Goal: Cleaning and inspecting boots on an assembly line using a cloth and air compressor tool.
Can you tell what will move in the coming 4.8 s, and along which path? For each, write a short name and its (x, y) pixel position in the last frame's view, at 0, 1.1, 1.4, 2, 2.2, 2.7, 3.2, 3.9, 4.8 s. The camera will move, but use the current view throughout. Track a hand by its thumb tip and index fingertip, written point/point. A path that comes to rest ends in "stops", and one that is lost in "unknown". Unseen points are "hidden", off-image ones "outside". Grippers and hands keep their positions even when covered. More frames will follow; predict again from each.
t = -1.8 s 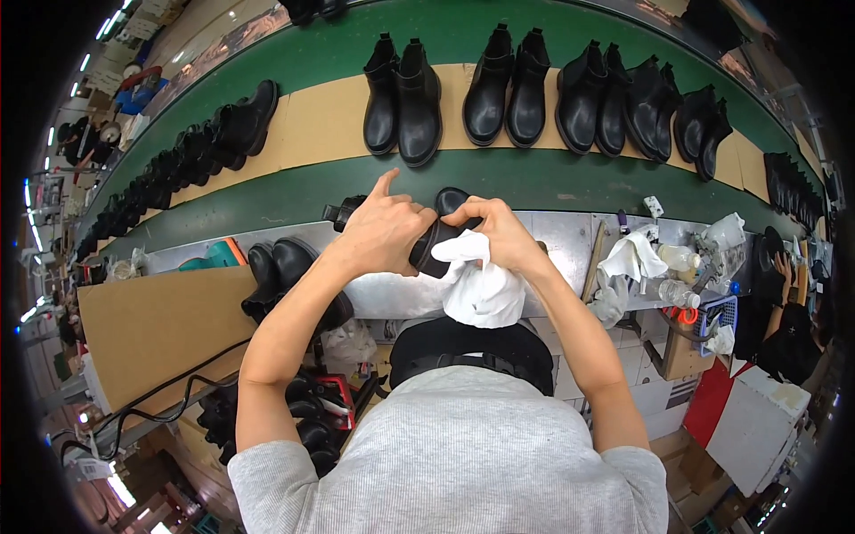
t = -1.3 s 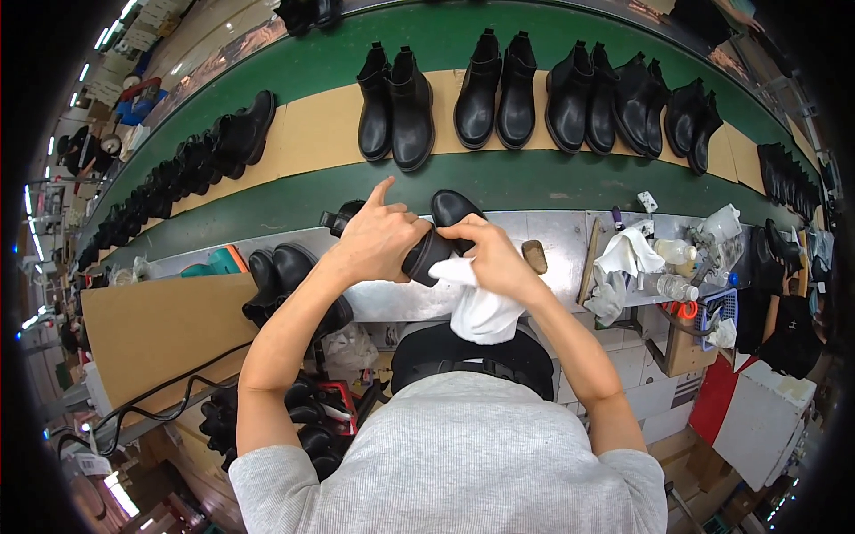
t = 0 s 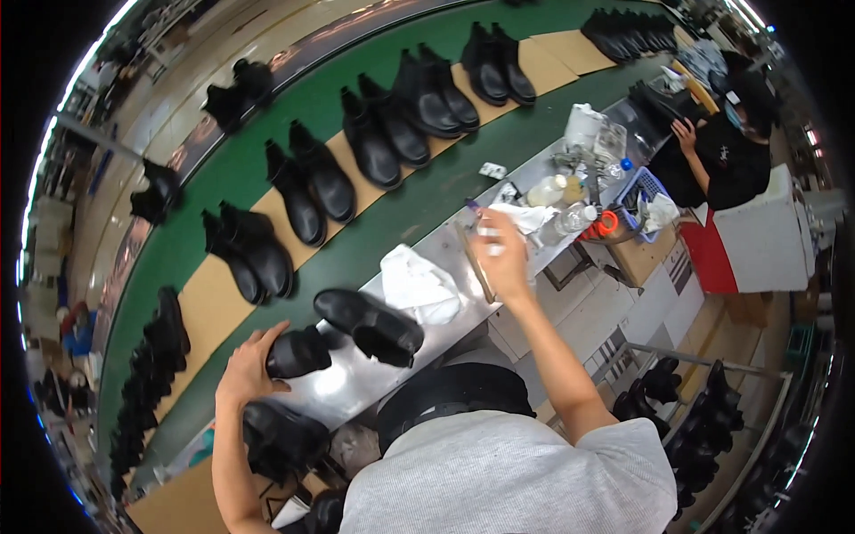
black ankle boot: (297, 354) (379, 145) (379, 149) (386, 208) (382, 218) (367, 243) (256, 342) (309, 371) (319, 373)
spray gun with white cup: (584, 144) (583, 152) (609, 140) (533, 169) (518, 180) (504, 198) (605, 127) (589, 147) (599, 144)
left hand: (287, 397)/(284, 326) (374, 194)/(381, 147) (375, 197)/(385, 151) (371, 220)/(382, 197) (368, 225)/(374, 206) (380, 254)/(359, 234) (255, 352)/(247, 330) (343, 393)/(333, 380) (298, 375)/(315, 370)
right hand: (472, 244)/(486, 213) (588, 170)/(586, 176) (614, 175)/(605, 173) (543, 252)/(532, 218) (541, 262)/(531, 223) (537, 281)/(525, 237) (595, 153)/(596, 151) (596, 203)/(584, 208) (377, 317)/(392, 305)

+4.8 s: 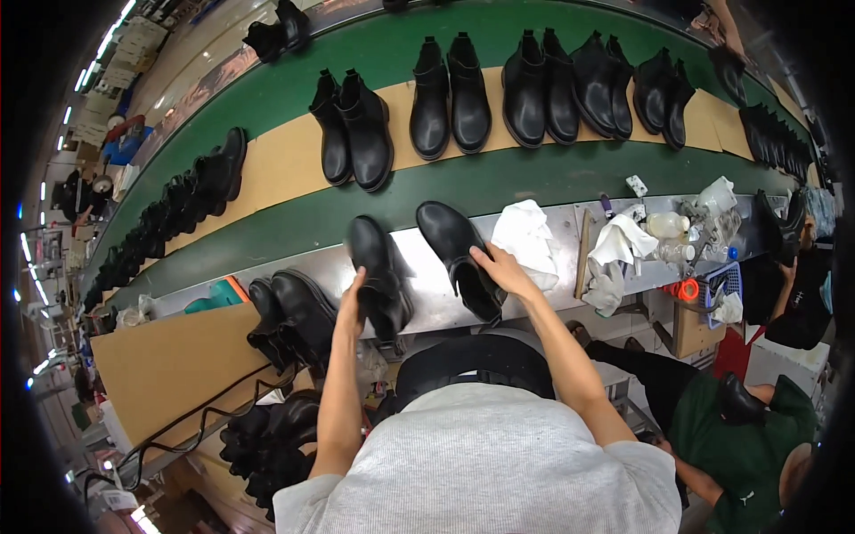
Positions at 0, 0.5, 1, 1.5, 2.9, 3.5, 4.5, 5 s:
black ankle boot: (378, 278) (406, 253) (402, 257) (416, 247) (387, 257) (392, 257) (412, 262) (357, 184)
black ankle boot: (461, 260) (459, 257) (437, 269) (437, 269) (437, 269) (437, 269) (437, 224) (383, 161)
small white tag: hidden hidden hidden (134, 514) outside (730, 523) hidden hidden
left hand: (358, 271)/(373, 273) (383, 256)/(395, 250) (403, 277)/(411, 276) (428, 298)/(420, 285) (371, 263)/(383, 262) (373, 261)/(390, 266) (400, 284)/(375, 253) (336, 201)/(361, 207)
right hand: (472, 253)/(484, 249) (465, 241)/(455, 263) (359, 255)/(356, 241) (144, 505)/(134, 519) outside (729, 522)/(727, 519) (462, 236)/(446, 251) (427, 159)/(410, 186)

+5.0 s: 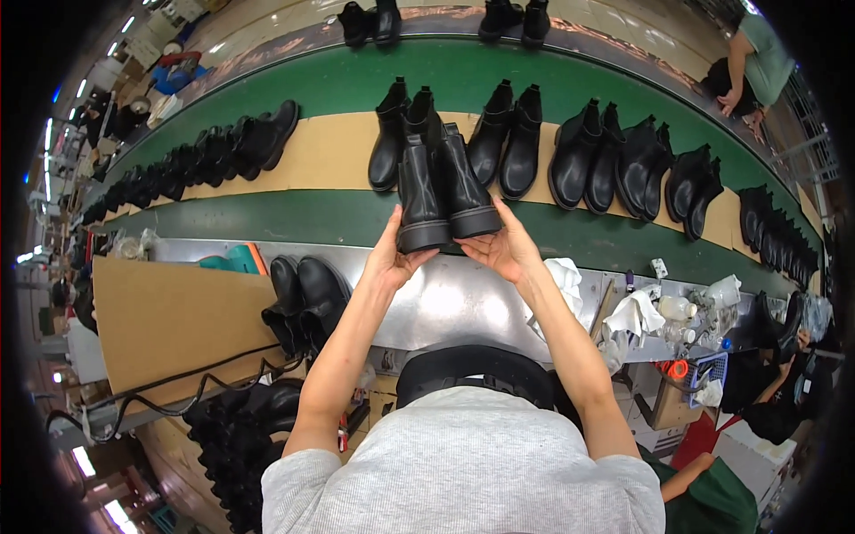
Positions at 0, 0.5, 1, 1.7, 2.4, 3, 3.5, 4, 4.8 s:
black ankle boot: (421, 198) (425, 282) (414, 292) (414, 293) (434, 289) (409, 234) (414, 274) (366, 237) (287, 140)
black ankle boot: (465, 187) (479, 277) (495, 285) (527, 287) (483, 276) (500, 224) (462, 279) (392, 266) (314, 132)
black ankle boot: (422, 115) (422, 115) (422, 115) (422, 115) (422, 115) (422, 115) (422, 115) (422, 115) (397, 147)
black ankle boot: (389, 136) (389, 136) (389, 136) (389, 136) (389, 136) (389, 136) (389, 136) (389, 136) (370, 138)
left hand: (397, 208)/(416, 220) (412, 271)/(416, 275) (414, 257)/(403, 251) (401, 245)/(433, 227) (419, 284)/(420, 267) (402, 243)/(374, 249) (401, 292)/(405, 285) (367, 288)/(348, 301) (399, 113)/(386, 105)
right hand: (499, 197)/(471, 216) (493, 272)/(490, 276) (491, 261)/(501, 240) (522, 234)/(494, 225) (506, 267)/(477, 269) (527, 232)/(504, 229) (479, 292)/(491, 277) (457, 313)/(465, 272) (500, 328)/(491, 288)

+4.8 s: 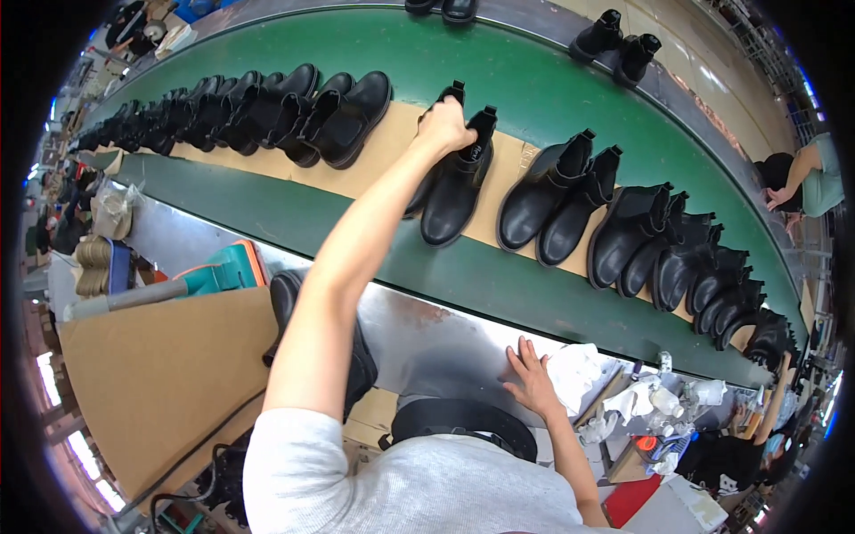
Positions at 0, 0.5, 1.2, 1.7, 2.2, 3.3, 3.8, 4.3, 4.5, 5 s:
black ankle boot: (457, 184) (443, 336) (484, 348) (478, 350) (475, 340) (459, 360) (490, 366) (492, 387) (502, 393) (523, 347)
black ankle boot: (427, 167) (504, 324) (516, 314) (513, 353) (511, 367) (547, 376) (542, 369) (557, 352) (562, 360) (560, 334)
left hand: (463, 130)/(448, 113) (476, 371)/(476, 365) (403, 308)/(447, 313) (450, 310)/(473, 317) (465, 331)/(494, 327) (469, 374)/(474, 353) (465, 335)/(481, 330) (484, 338)/(475, 304) (482, 362)/(489, 315) (472, 326)/(498, 319)
right hand: (509, 389)/(511, 351) (551, 360)/(547, 337) (533, 346)/(511, 341) (559, 364)/(531, 356) (552, 370)/(541, 352) (555, 371)/(529, 360) (566, 367)/(546, 344) (568, 372)/(563, 334) (571, 393)/(560, 349) (590, 347)/(551, 330)

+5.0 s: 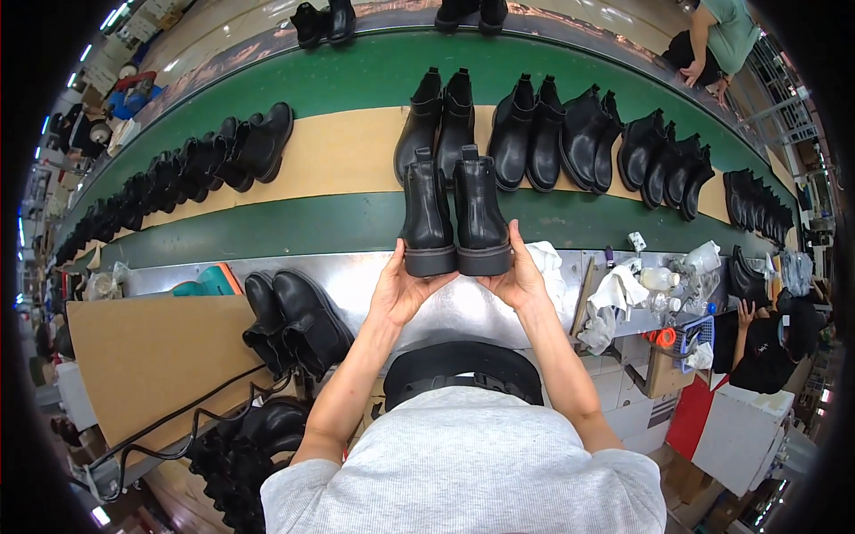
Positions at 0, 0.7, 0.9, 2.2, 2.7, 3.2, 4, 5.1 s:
black ankle boot: (427, 218) (412, 219) (411, 218) (363, 153) (565, 221) (646, 236) (656, 225) (546, 216)
black ankle boot: (480, 216) (483, 273) (477, 292) stops
spray gun with white cup: (700, 272) (700, 272) (700, 272) (700, 272) (700, 272) (700, 272) (718, 296) (640, 259)
left hand: (398, 239)/(426, 232) (384, 245)/(418, 241) (385, 248)/(421, 241) (356, 187)/(394, 171) (478, 265)/(527, 216) (576, 221)/(594, 208) (580, 213)/(602, 204) (476, 196)/(494, 162)
right hand: (518, 221)/(481, 228) (508, 269)/(485, 272) (497, 271)/(500, 265) (456, 263)/(468, 229) (525, 289)/(576, 235) (677, 309)/(682, 311) (686, 329)/(687, 318) (606, 342)/(617, 305)

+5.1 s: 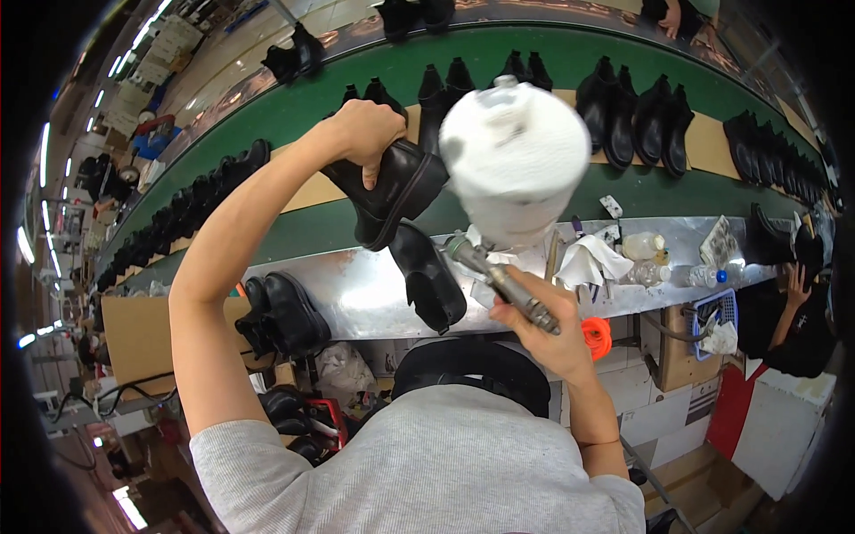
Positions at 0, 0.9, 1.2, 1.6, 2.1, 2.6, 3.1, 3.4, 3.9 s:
black ankle boot: (391, 187) (355, 260) (355, 260) (355, 260) (355, 260) (355, 260) (355, 260) (355, 260) (340, 259)
black ankle boot: (427, 276) (423, 276) (408, 228) (399, 205) (409, 189) (424, 205) (397, 267) (391, 269) (400, 272)
spray gun with white cup: (509, 207) (538, 225) (563, 202) (585, 206) (564, 189) (635, 198) (695, 230) stops
left hand: (361, 186)/(379, 152) (415, 290)/(438, 277) (383, 230)/(381, 233) (365, 197)/(366, 186) (390, 187)/(390, 172) (391, 217)/(388, 205) (368, 283)/(383, 273) (306, 222)/(300, 227) (349, 229)/(341, 225)
right hand: (492, 311)/(501, 268) (520, 293)/(519, 284) (538, 279)/(535, 286) (551, 306)/(554, 270) (542, 284)/(550, 246) (595, 285)/(599, 273) (679, 255)/(679, 253) (682, 273)/(690, 272) (388, 247)/(447, 223)

